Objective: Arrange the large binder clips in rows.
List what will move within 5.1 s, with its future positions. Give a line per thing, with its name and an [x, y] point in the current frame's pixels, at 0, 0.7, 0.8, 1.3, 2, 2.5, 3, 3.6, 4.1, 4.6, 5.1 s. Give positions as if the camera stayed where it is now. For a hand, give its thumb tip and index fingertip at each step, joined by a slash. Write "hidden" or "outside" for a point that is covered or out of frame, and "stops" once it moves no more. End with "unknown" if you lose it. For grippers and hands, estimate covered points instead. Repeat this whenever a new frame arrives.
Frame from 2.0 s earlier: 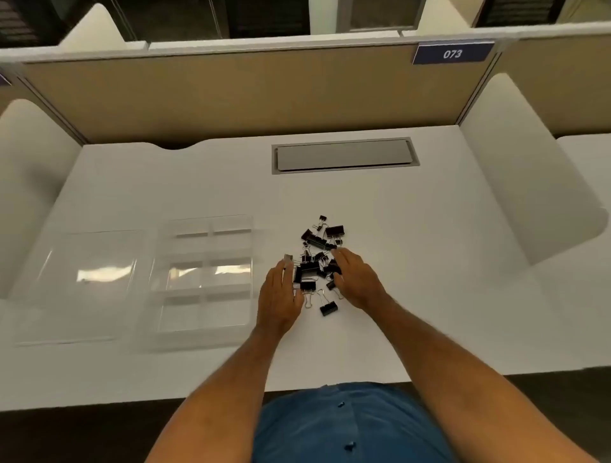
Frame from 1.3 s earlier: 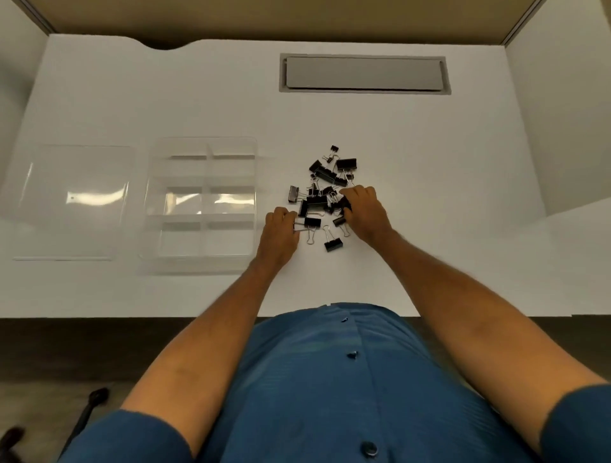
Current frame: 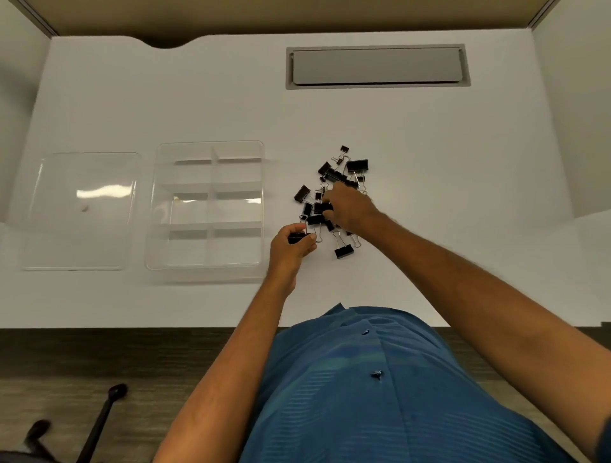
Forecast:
large black binder clip: [297, 237] [397, 183] [405, 172] [407, 166] [417, 166] [414, 165] stops
large black binder clip: hidden hidden hidden [419, 166] [436, 165] [431, 165] stops
large black binder clip: [323, 207] [447, 175] [444, 168] [429, 165] [457, 161] [451, 165] [448, 166] [451, 162] [445, 168] [445, 165] [444, 163]
left hand: [312, 237]/[303, 228] [410, 182]/[402, 170] [413, 175]/[408, 162] [413, 172]/[412, 161] [425, 171]/[423, 159] [423, 170]/[419, 158] [424, 170]/[419, 157] [355, 171]/[355, 163] [410, 173]/[410, 152] [417, 170]/[414, 157] [418, 170]/[415, 154]
right hand: [325, 212]/[326, 199] [450, 176]/[450, 173] [452, 171]/[452, 166] [447, 174]/[440, 162] [452, 169]/[449, 156] [444, 171]/[444, 157] [443, 170]/[443, 157] [429, 173]/[431, 153] [434, 179]/[443, 159] [440, 168]/[439, 158] [438, 170]/[438, 153]

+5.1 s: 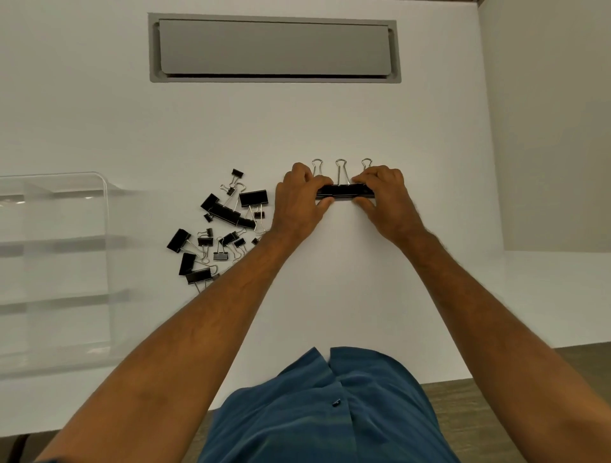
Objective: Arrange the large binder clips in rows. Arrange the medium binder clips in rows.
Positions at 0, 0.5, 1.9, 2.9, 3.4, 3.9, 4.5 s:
large black binder clip: [323, 192] [320, 193] [320, 193] [323, 192] [344, 189] stops
large black binder clip: [344, 191] [345, 192] [345, 192] [349, 192] [370, 189] stops
large black binder clip: [364, 191] [370, 191] [370, 191] [373, 192] [394, 189] stops
large black binder clip: [224, 213] hidden [289, 189] [306, 192] [329, 190] [320, 191] [320, 191]
large black binder clip: [254, 198] [254, 198] [413, 196] [396, 192] [415, 189] stops
left hand: [331, 203]/[327, 181] [226, 216]/[231, 197] [290, 198]/[291, 182] [314, 200]/[310, 184] [336, 197]/[333, 184] [307, 220]/[304, 203] [200, 291]/[205, 277]
right hand: [356, 201]/[357, 179] [275, 215]/[258, 193] [404, 185]/[421, 193] [389, 203]/[388, 183] [409, 196]/[406, 182] [378, 218]/[383, 195] [277, 296]/[268, 277]

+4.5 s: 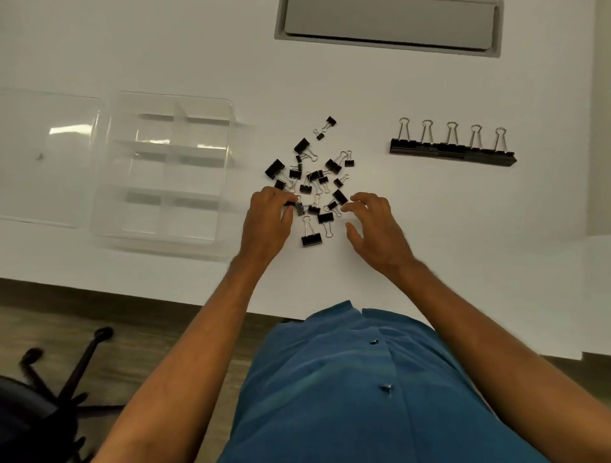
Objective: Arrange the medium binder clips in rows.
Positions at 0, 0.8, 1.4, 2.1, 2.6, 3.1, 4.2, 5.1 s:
medium black binder clip: [289, 202] [286, 206] [371, 211] [398, 202] [409, 188] stops
medium black binder clip: [311, 240] [308, 247] [412, 222] [431, 193] stops
medium black binder clip: [279, 186] [279, 186] [279, 186] [279, 186] [279, 186] [279, 186] [276, 200] [296, 203]
medium black binder clip: [275, 169] [275, 169] [275, 169] [275, 169] [275, 169] [275, 169] [272, 171] [430, 197]
left hand: [288, 208]/[294, 198] [283, 212]/[281, 201] [370, 198]/[364, 204] [396, 187]/[388, 187] [409, 195]/[410, 181] [409, 195]/[410, 184] [273, 205]/[275, 192] [315, 203]/[307, 189]
right hand: [351, 226]/[346, 208] [320, 255]/[306, 241] [409, 231]/[407, 216] [431, 199]/[429, 185] [428, 200]/[427, 185] [428, 199]/[425, 183] [275, 173]/[268, 157] [439, 176]/[439, 186]

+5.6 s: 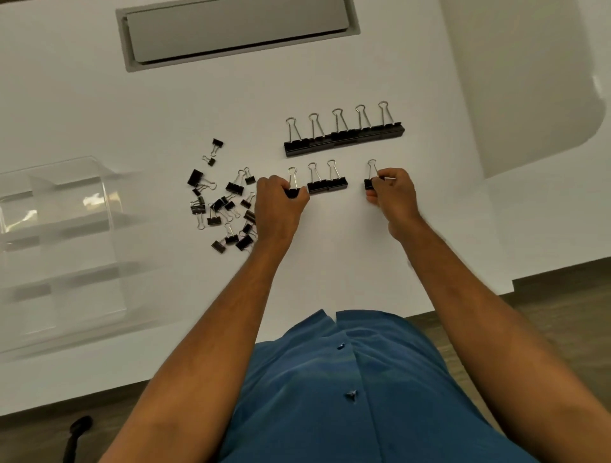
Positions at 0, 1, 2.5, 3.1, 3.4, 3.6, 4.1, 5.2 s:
medium black binder clip: [293, 192] [306, 189] hidden [301, 189] stops
medium black binder clip: [372, 183] [359, 179] stops
smaller medium black binder clip: [195, 178] [195, 178] [195, 178] [197, 178] [191, 176] [184, 174] [258, 232] [311, 225]
smaller medium black binder clip: [235, 189] [235, 189] [235, 189] [230, 188] [232, 189] [230, 183] [313, 212] [330, 219]
left hand: [306, 187]/[291, 190] [314, 194]/[311, 180] [191, 201]/[193, 196] [183, 188]/[198, 166] [185, 184]/[191, 169] [187, 183]/[182, 170] [273, 237]/[262, 228] [314, 231]/[305, 222]
right hand: [378, 180]/[379, 174] [355, 188]/[351, 171] [264, 206]/[256, 188] [243, 194]/[226, 181] [243, 191]/[226, 184] [236, 187]/[221, 178] [317, 223]/[313, 208] [332, 226]/[327, 215]

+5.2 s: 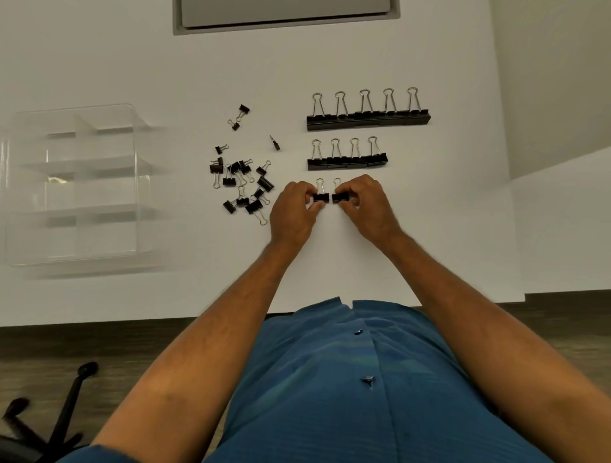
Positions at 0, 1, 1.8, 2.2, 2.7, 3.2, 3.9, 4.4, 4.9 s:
smaller medium black binder clip: [254, 206] hidden [251, 220] [252, 231] [318, 226] [365, 192] [377, 193] [370, 194] [358, 195]
smaller medium black binder clip: [265, 183] [265, 183] [268, 188] [274, 190] [369, 199] [401, 198] [398, 189] [388, 193] [374, 194]
left hand: [322, 204]/[315, 195] [258, 214]/[260, 199] [245, 228]/[246, 217] [252, 235]/[247, 231] [315, 221]/[312, 219] [378, 189]/[363, 196] [331, 206]/[327, 183] [333, 203]/[329, 188] [337, 202]/[333, 189]
right hand: [342, 203]/[338, 192] [300, 209]/[295, 193] [274, 194]/[265, 184] [274, 199]/[268, 183] [363, 201]/[375, 191] [391, 197]/[405, 196] [398, 195]/[394, 184] [380, 199]/[381, 186] [366, 201]/[367, 188]

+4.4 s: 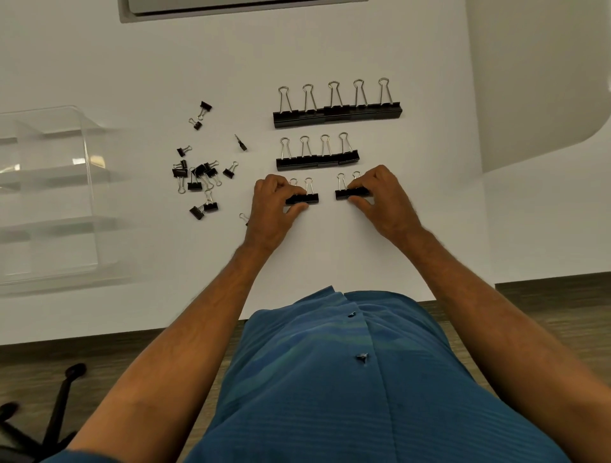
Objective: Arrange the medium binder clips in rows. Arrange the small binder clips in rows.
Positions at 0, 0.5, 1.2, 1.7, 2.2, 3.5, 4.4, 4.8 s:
smaller medium black binder clip: [343, 194] [330, 195] stops
smaller medium black binder clip: [360, 192] [346, 193] stops
small black binder clip: [197, 213] [197, 213] [197, 213] [193, 218] [188, 223] [279, 230] [301, 227] [302, 228]
small black binder clip: [211, 206] [211, 206] [211, 206] [211, 206] [211, 206] [309, 230] [314, 227] [315, 227]
left hand: [304, 204]/[299, 189] [309, 203]/[304, 190] [309, 208]/[298, 185] [211, 220]/[209, 203] [189, 229]/[184, 221] [278, 236]/[284, 224] [301, 231]/[299, 221] [303, 232]/[302, 220]
right hand: [352, 199]/[353, 185] [338, 201]/[339, 187] [337, 201]/[347, 176] [284, 208]/[279, 200] [211, 220]/[202, 200] [315, 238]/[317, 228] [321, 234]/[321, 223] [320, 235]/[322, 222]

